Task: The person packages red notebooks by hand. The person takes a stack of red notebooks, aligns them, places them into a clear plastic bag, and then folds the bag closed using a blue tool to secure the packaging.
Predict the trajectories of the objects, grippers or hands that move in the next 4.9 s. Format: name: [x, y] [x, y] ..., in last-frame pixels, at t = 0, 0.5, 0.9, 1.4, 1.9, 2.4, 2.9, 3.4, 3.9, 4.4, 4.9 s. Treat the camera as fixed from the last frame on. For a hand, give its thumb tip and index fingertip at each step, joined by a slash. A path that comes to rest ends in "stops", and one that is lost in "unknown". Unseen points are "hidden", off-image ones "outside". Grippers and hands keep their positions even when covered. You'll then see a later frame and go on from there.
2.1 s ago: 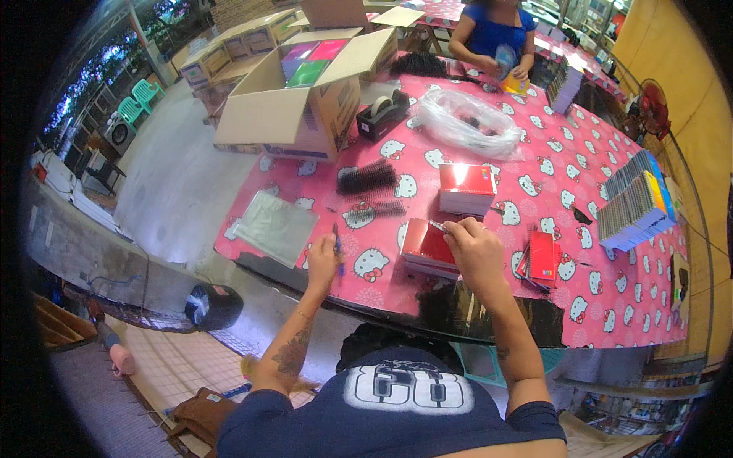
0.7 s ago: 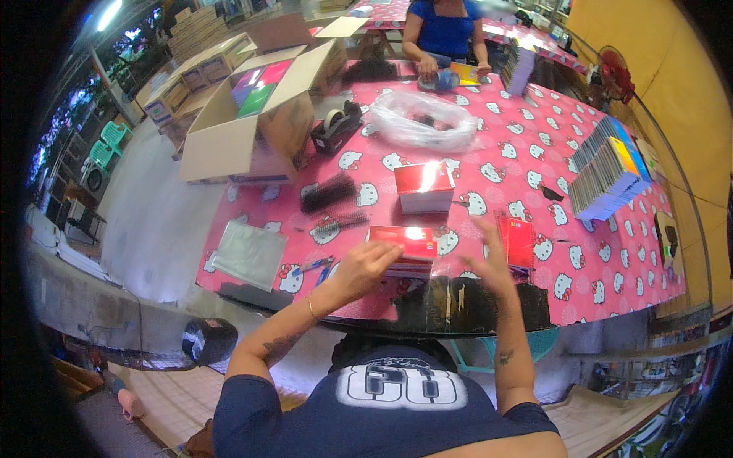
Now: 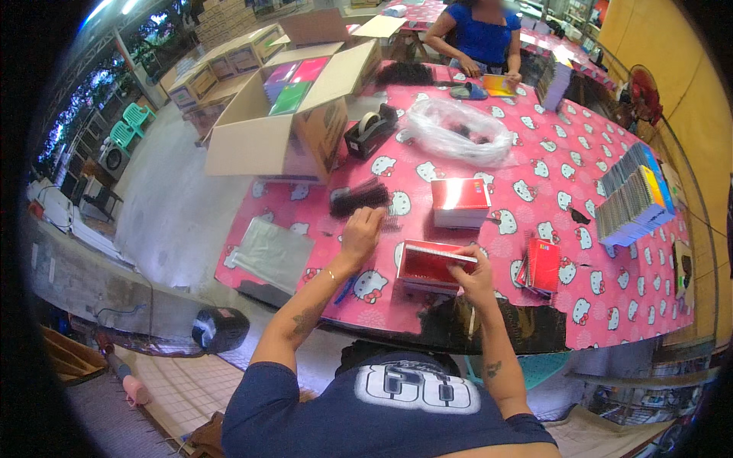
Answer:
red notebook: [435, 262] [432, 262] [439, 264] [436, 264] [439, 262] [437, 260] [436, 262] [438, 261] [445, 262] [451, 257] [429, 253]
black spiral coil: [384, 224] [382, 241] [406, 242] [395, 247] [407, 242] [405, 242] [404, 240] [423, 241] [424, 240] [434, 241] [430, 240]
left hand: [383, 223]/[384, 213] [393, 248]/[395, 238] [404, 249]/[407, 236] [409, 267]/[401, 235] [408, 250]/[411, 236] [411, 254]/[410, 241] [409, 254]/[412, 228] [434, 281]/[416, 242] [442, 278]/[430, 234] [453, 278]/[445, 231] [461, 286]/[459, 239]
right hand: [449, 265]/[452, 254] [447, 263]/[448, 251] [448, 267]/[447, 252] [438, 268]/[436, 252] [442, 265]/[439, 250] [443, 264]/[441, 253] [444, 265]/[443, 251] [444, 261]/[444, 246] [442, 264]/[438, 249] [442, 264]/[438, 245] [445, 268]/[440, 251]

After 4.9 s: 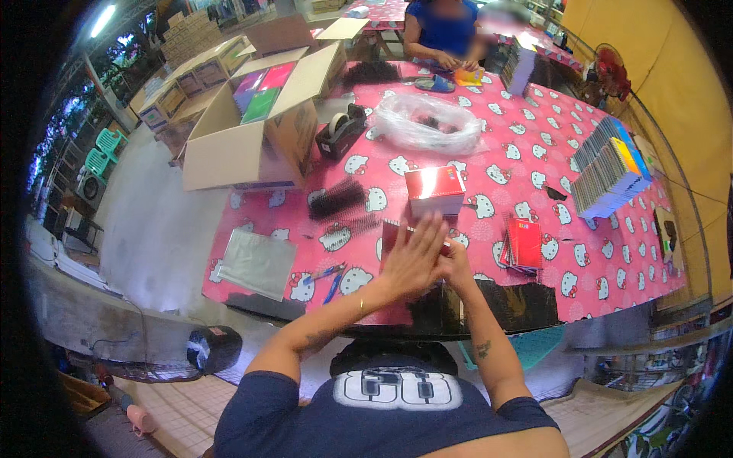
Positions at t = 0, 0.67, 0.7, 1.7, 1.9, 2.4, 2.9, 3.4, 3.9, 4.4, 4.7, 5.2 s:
blue-handled pliers: [330, 277] [330, 277] [330, 277] [389, 261] [387, 258] [333, 270] [326, 286] stops
red notebook: [412, 242] [416, 248] [415, 248] [410, 248] [408, 249] [440, 237] [522, 244] [528, 241] stops
red notebook: hidden hidden hidden hidden hidden [403, 245] [420, 248] [426, 250] [422, 250] stops
black spiral coil: [412, 229] [416, 231] [413, 233] [404, 230] [405, 233] [437, 222] hidden hidden hidden hidden hidden hidden
black spiral coil: hidden hidden hidden hidden hidden hidden hidden hidden [357, 208] [362, 216] [373, 233] [377, 226]
left hand: [448, 271]/[441, 225] [400, 242]/[405, 224] [398, 244]/[403, 226] [375, 253]/[391, 256] [375, 251]/[392, 257] [335, 275]/[334, 258] [401, 276]/[414, 261] [376, 208]/[378, 197] [358, 207]/[355, 205] [365, 224]/[366, 209] [386, 239]/[386, 231] [385, 228]/[384, 230]
right hand: [429, 255]/[423, 240] [426, 236]/[425, 222] [427, 236]/[426, 225] [415, 240]/[418, 228] [415, 243]/[419, 232] [449, 235]/[451, 224] [523, 240]/[520, 239] [442, 252]/[445, 239] [442, 251]/[440, 238] [439, 251]/[437, 239] stops

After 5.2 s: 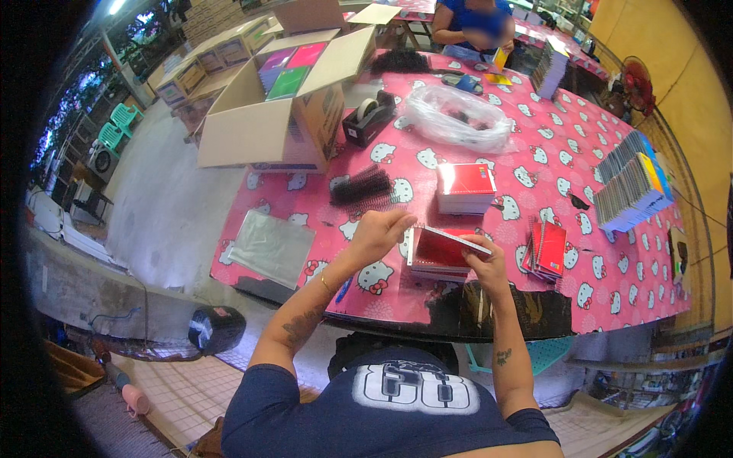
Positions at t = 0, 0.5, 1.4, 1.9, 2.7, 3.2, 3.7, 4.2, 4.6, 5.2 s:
blue-handled pliers: [342, 289] [342, 289] [342, 289] [342, 289] [342, 289] [342, 289] [342, 289] [342, 289] [343, 253] [407, 254]
red notebook: [447, 248] [450, 247] [458, 248] [458, 247] [449, 245] [455, 242] [467, 240] [449, 243] stops
black spiral coil: [404, 220] [426, 225] [439, 229] [447, 229] [444, 228] [451, 229] [477, 208] [446, 224] [444, 223] [440, 223]
left hand: [413, 223]/[411, 224] [439, 244]/[436, 197] [449, 264]/[444, 217] [451, 239]/[460, 228] [457, 288]/[458, 245] [470, 280]/[473, 234] [460, 255]/[459, 222] [366, 262]/[360, 240] [344, 252]/[346, 245] [413, 242]/[426, 243]
right hand: [464, 253]/[461, 241] [461, 252]/[459, 238] [458, 256]/[454, 236] [459, 251]/[454, 235] [457, 247]/[453, 228] [457, 251]/[454, 230] [452, 259]/[466, 220] [457, 232]/[456, 222] [452, 233]/[456, 221] [448, 230]/[452, 224]

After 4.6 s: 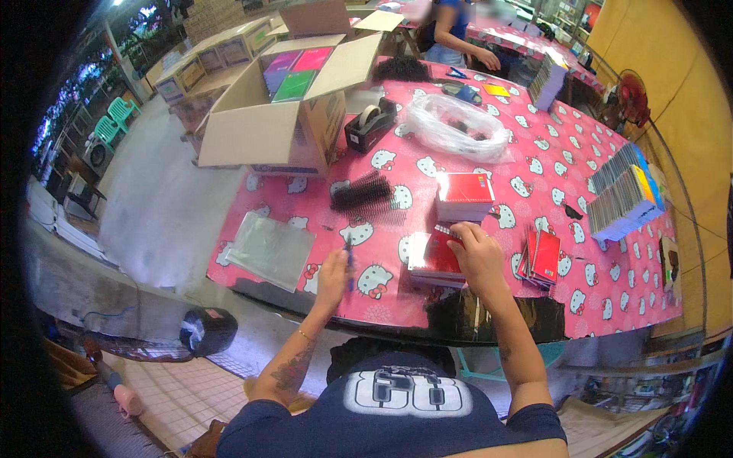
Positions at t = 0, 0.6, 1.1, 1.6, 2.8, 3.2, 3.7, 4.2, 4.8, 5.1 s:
blue-handled pliers: [348, 256] [415, 258] [415, 251] [417, 237] [340, 267] stops
red notebook: [444, 250] [443, 249] [444, 248] [443, 247] [548, 255] stops
red notebook: hidden hidden hidden hidden [455, 256] [453, 255] [445, 255] stops
black spiral coil: hidden hidden hidden hidden hidden hidden [381, 216] [388, 216] [396, 226] [399, 228]
left hand: [345, 256]/[345, 249] [414, 247]/[425, 249] [410, 239]/[423, 248] [420, 243]/[419, 232] [436, 262]/[447, 243] [428, 262]/[431, 231] [376, 221]/[374, 217] [387, 224]/[390, 214] [404, 229]/[401, 229] [408, 233]/[405, 229]
right hand: [452, 240]/[456, 228] [449, 237]/[452, 232] [450, 232]/[453, 230] [450, 234]/[454, 231] [455, 263]/[466, 238] [457, 258]/[471, 239] [457, 259]/[460, 247] [453, 254]/[454, 240] stops

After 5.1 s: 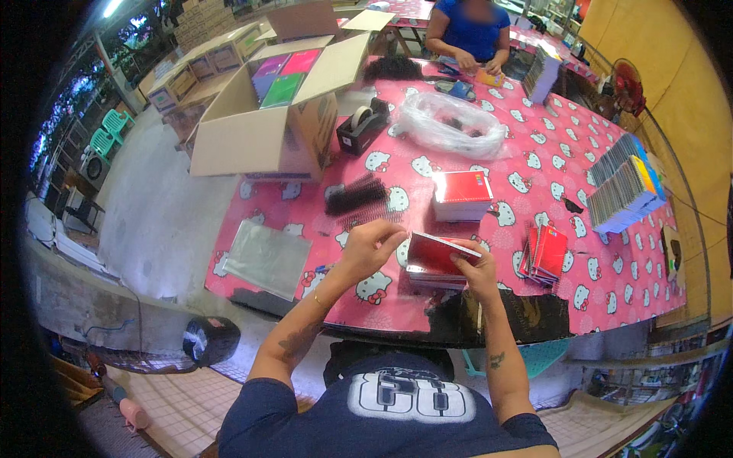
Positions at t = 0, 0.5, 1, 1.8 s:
black spiral coil: [395, 231] [402, 232] [415, 234] [432, 235]
left hand: [404, 236]/[402, 232] [411, 237]/[409, 227] [423, 247]/[424, 216] [450, 271]/[432, 226]

